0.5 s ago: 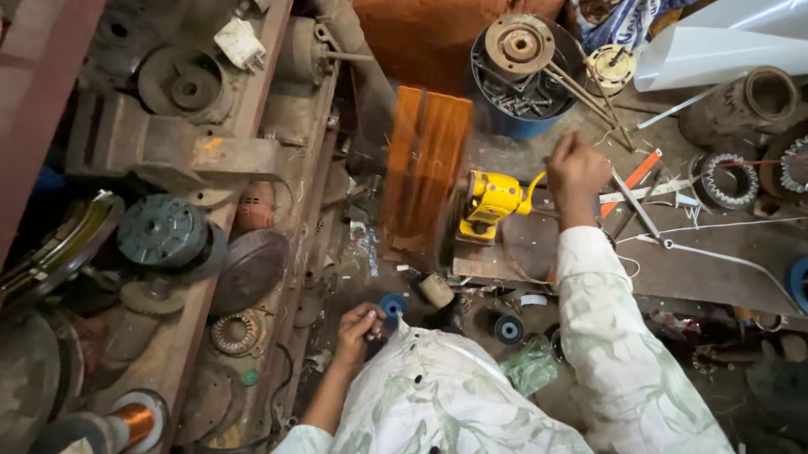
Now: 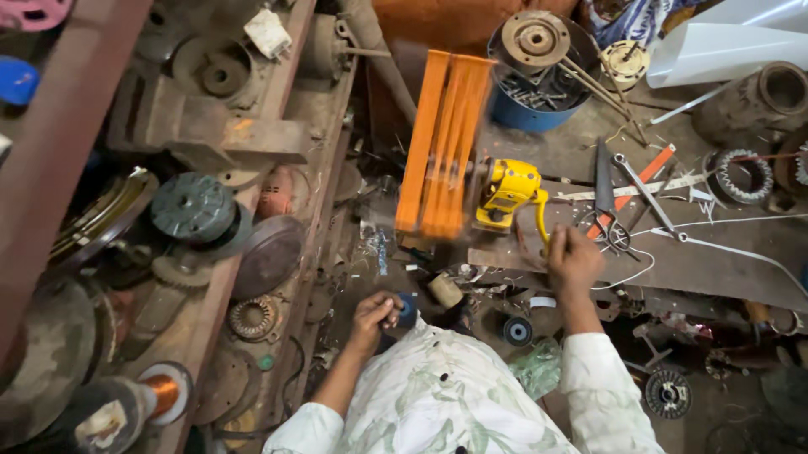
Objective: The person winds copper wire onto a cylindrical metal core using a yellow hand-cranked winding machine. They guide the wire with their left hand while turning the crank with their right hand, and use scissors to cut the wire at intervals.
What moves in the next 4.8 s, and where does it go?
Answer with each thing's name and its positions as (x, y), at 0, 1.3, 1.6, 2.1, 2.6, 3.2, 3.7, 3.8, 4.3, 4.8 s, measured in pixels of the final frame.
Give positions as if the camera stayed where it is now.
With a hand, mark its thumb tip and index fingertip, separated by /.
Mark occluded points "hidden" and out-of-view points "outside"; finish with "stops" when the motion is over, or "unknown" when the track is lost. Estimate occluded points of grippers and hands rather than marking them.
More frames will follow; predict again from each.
winding former with copper wire coils: (444, 145) (449, 179) (455, 168) (442, 148) (426, 141) (430, 134) (442, 127) (437, 126) (445, 129) (445, 124)
yellow winder crank with wooden handle: (544, 230) (548, 206) (537, 225) stops
white tying string: (646, 240) (646, 240) (646, 240) (646, 240) (646, 240) (643, 234) (640, 260) (638, 246) (614, 164) (557, 159)
left hand: (389, 302)/(398, 308) (395, 264)/(401, 274) (395, 282)/(405, 286) (366, 271)/(368, 260) (410, 172)/(398, 153) (419, 173)/(404, 154) (405, 170)/(404, 157) (400, 168)/(405, 163) (391, 147)/(422, 166) (396, 134)/(433, 164)
right hand: (558, 226)/(562, 244) (555, 188)/(558, 199) (504, 248)/(508, 250) (405, 263)/(405, 257) (437, 302)/(428, 282) (644, 256)/(652, 254) (714, 292)/(712, 291) (709, 280)/(704, 278) (466, 234)/(454, 220) (443, 165)/(433, 156)

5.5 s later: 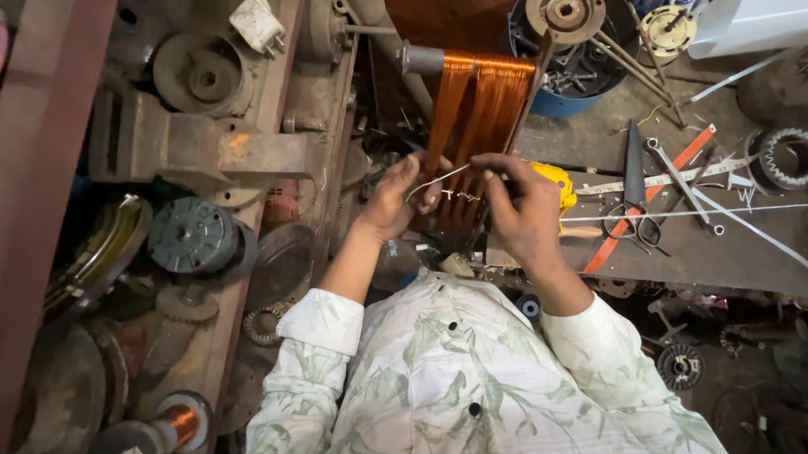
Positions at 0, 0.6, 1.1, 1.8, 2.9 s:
white tying string: (619, 217) (587, 227) (580, 221) (582, 236) (534, 226)
left hand: (410, 158)/(442, 167) (408, 186)/(407, 174) (410, 230)/(406, 207) (437, 207)/(444, 202) (402, 189)/(388, 187)
right hand: (492, 174)/(481, 158) (439, 218)/(429, 192) (432, 221)/(430, 204) (447, 203)/(449, 196) (456, 194)/(465, 195)

